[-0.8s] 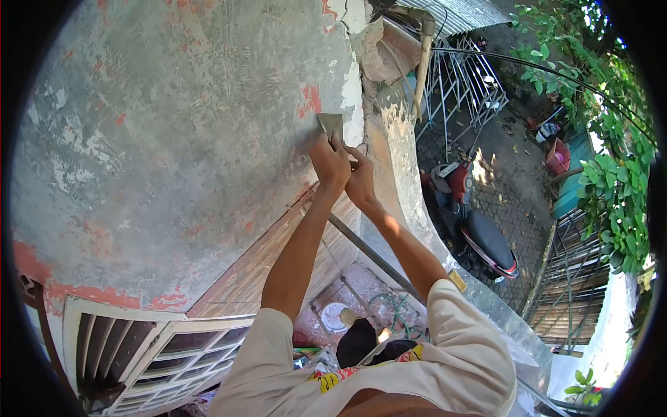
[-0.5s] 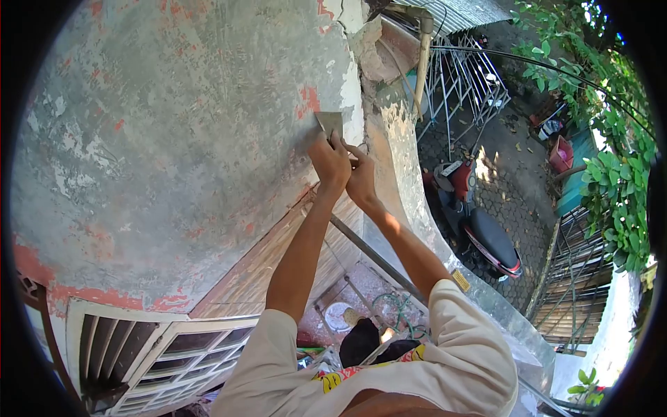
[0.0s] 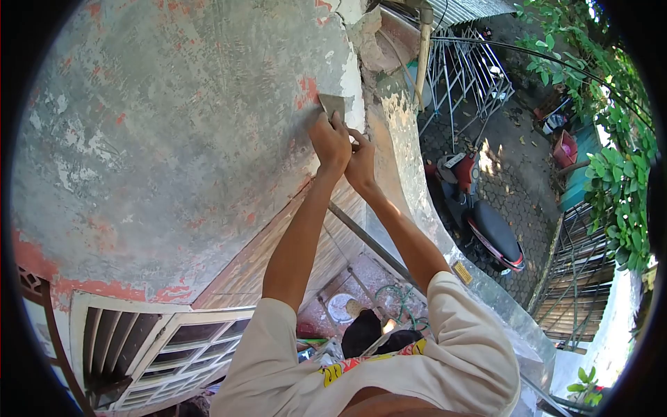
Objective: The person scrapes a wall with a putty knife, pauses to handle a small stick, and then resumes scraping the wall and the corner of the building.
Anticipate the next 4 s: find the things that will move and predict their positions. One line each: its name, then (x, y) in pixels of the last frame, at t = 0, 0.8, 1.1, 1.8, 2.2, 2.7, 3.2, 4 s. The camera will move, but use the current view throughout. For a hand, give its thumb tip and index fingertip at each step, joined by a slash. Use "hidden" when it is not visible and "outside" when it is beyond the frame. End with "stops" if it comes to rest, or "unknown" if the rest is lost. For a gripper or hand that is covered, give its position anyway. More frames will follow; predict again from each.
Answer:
metal putty knife: (333, 108) (329, 113) (328, 113) (335, 105) (333, 106) (326, 162) (366, 250) (385, 226)
left hand: (337, 112)/(334, 124) (335, 116)/(332, 129) (334, 115)/(332, 128) (339, 108)/(337, 118) (338, 108)/(336, 119) (328, 181)/(330, 181) (362, 340)/(360, 340) (381, 341)/(371, 342)
right hand: (335, 146)/(338, 131) (332, 150)/(337, 130) (332, 150)/(337, 130) (336, 141)/(339, 128) (336, 145)/(339, 130) (332, 189)/(336, 174) (373, 269)/(371, 273) (389, 248)/(389, 235)

